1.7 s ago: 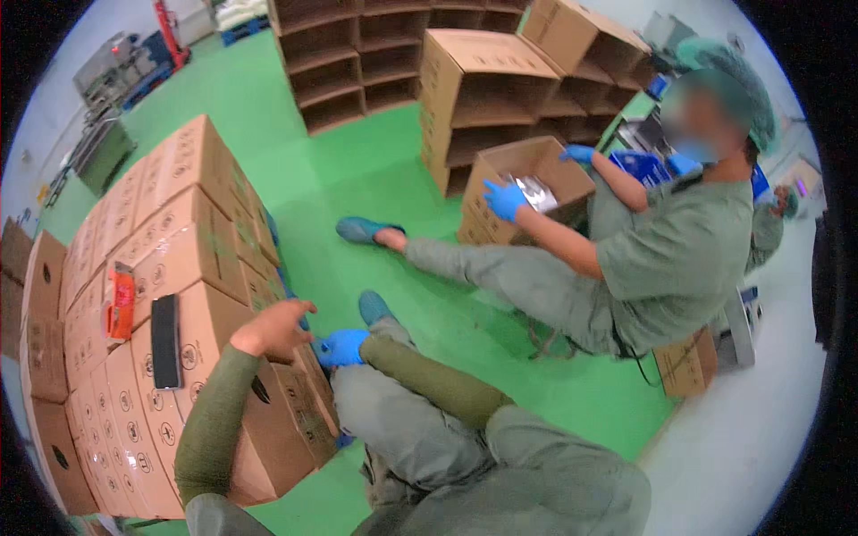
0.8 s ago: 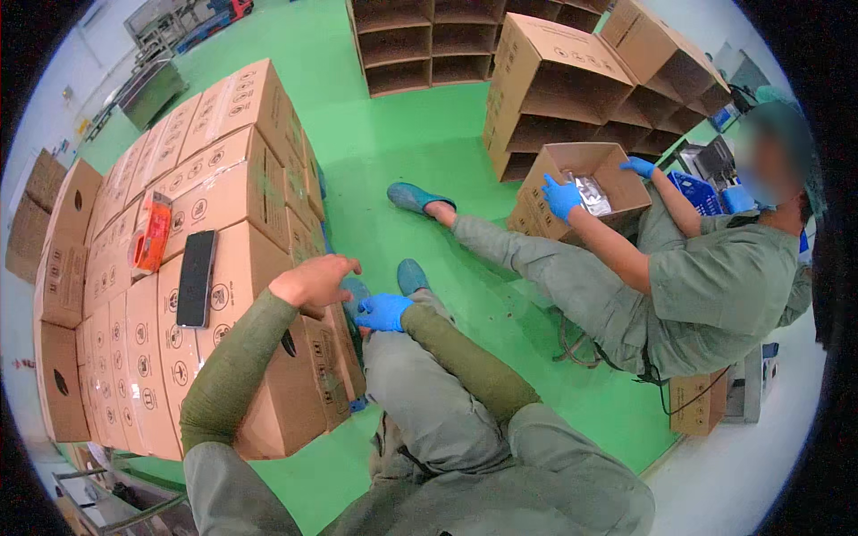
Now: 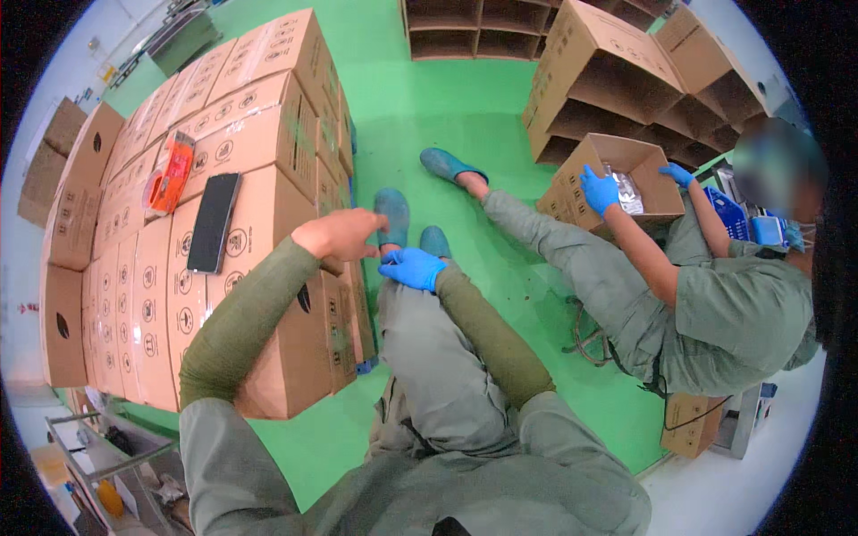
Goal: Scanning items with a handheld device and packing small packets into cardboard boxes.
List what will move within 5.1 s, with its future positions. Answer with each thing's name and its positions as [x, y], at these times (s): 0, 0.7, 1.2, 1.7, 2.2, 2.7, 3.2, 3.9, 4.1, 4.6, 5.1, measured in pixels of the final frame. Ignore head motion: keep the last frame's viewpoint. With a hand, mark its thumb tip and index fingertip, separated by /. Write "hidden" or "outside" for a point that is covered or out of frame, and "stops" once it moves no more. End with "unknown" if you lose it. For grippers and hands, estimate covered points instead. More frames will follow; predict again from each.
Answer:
left hand: [370, 257]/[381, 233] [377, 251]/[384, 227] [378, 251]/[383, 227] [376, 251]/[381, 226] [371, 252]/[376, 228] [367, 255]/[373, 230] [369, 255]/[376, 229] [367, 259]/[381, 234] [355, 240]/[369, 214] [346, 243]/[359, 219] [345, 255]/[356, 230]
right hand: [382, 270]/[384, 270] [394, 270]/[401, 273] [391, 274]/[397, 276] [385, 279]/[389, 273] [378, 273]/[384, 274] [371, 274]/[381, 272] [373, 274]/[377, 272] [377, 274]/[384, 273] [389, 256]/[400, 252] [415, 256]/[426, 253] [408, 260]/[416, 251]

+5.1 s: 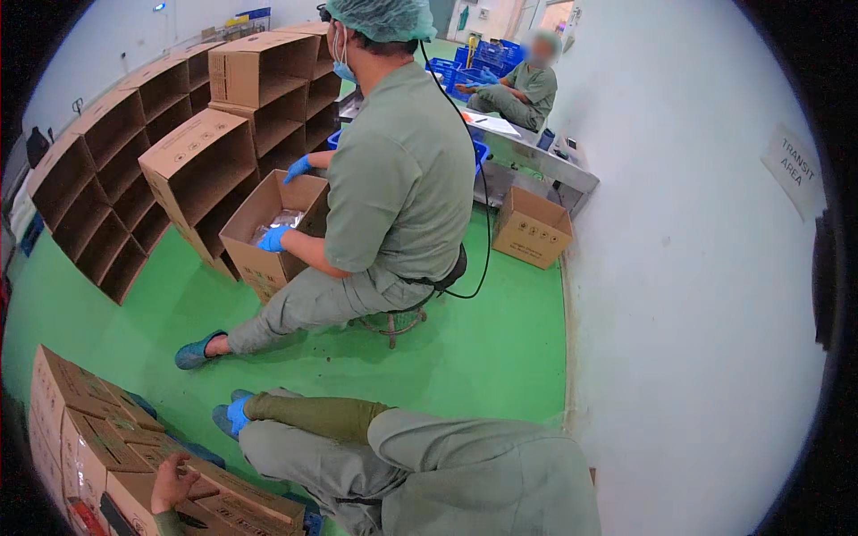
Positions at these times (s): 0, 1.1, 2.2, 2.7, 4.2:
left hand: [196, 478]/[185, 459] [219, 491]/[205, 458] [220, 484]/[200, 446] [218, 482]/[199, 439] [211, 480]/[193, 447]
right hand: [235, 438]/[236, 427] [209, 473]/[210, 464] [179, 346]/[175, 349] [121, 319]/[121, 316] [196, 392]/[191, 377]

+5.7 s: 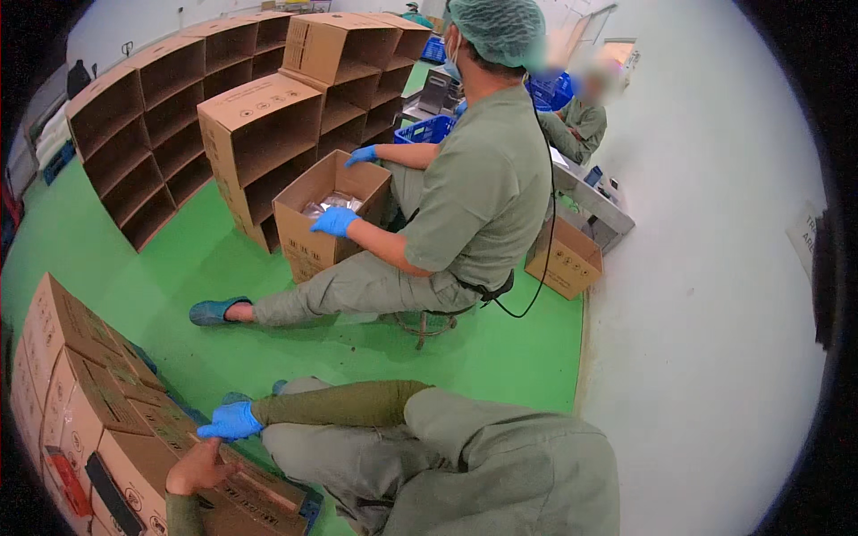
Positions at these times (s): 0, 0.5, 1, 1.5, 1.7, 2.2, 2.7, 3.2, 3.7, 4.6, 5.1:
left hand: [238, 463]/[226, 433] [240, 464]/[224, 433] [234, 454]/[216, 406] [229, 452]/[211, 409] [241, 470]/[229, 450] [239, 465]/[227, 429] [237, 467]/[218, 426] [242, 460]/[227, 432] [251, 456]/[235, 429] [238, 464]/[220, 436] [234, 468]/[214, 425]
right hand: [203, 432]/[229, 434] [207, 422]/[216, 423] [403, 211]/[377, 195] [190, 405]/[196, 395] [198, 439]/[216, 431] [259, 463]/[246, 460] [340, 496]/[321, 473] [201, 435]/[223, 433] [219, 428]/[218, 430] [196, 431]/[223, 433] [197, 417]/[210, 415]

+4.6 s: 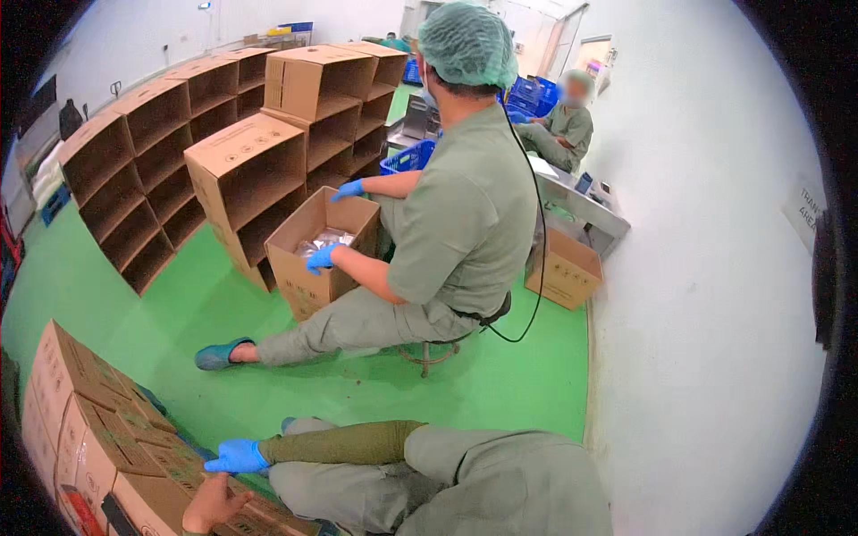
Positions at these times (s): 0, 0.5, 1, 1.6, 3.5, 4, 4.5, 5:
left hand: [253, 498]/[234, 471] [249, 501]/[228, 461] [261, 478]/[248, 435] [268, 490]/[249, 464] [251, 502]/[236, 484] [255, 491]/[246, 478] [262, 487]/[253, 477] [259, 486]/[251, 475]
right hand: [210, 466]/[238, 468] [212, 453]/[224, 450] [210, 186]/[212, 174] [227, 454]/[238, 456] [231, 479]/[225, 476] [221, 459]/[243, 467] [229, 458]/[246, 462] [242, 462]/[234, 454]

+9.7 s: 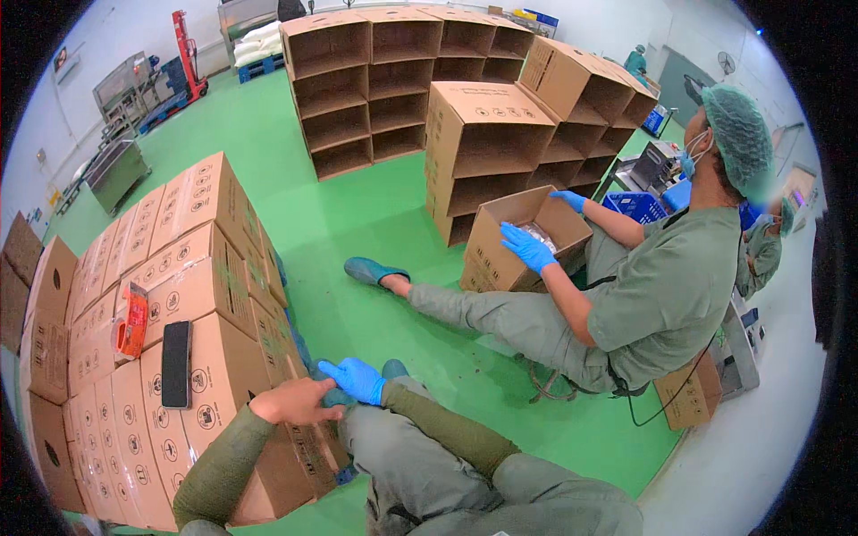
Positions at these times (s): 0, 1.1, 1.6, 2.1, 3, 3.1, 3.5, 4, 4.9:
right hand: [333, 376]/[325, 368] [326, 368]/[346, 388] [330, 367]/[347, 389] [331, 374]/[347, 388] [326, 372]/[343, 384] [326, 372]/[343, 384] [329, 375]/[334, 376] [327, 368]/[344, 381] [329, 370]/[346, 384]

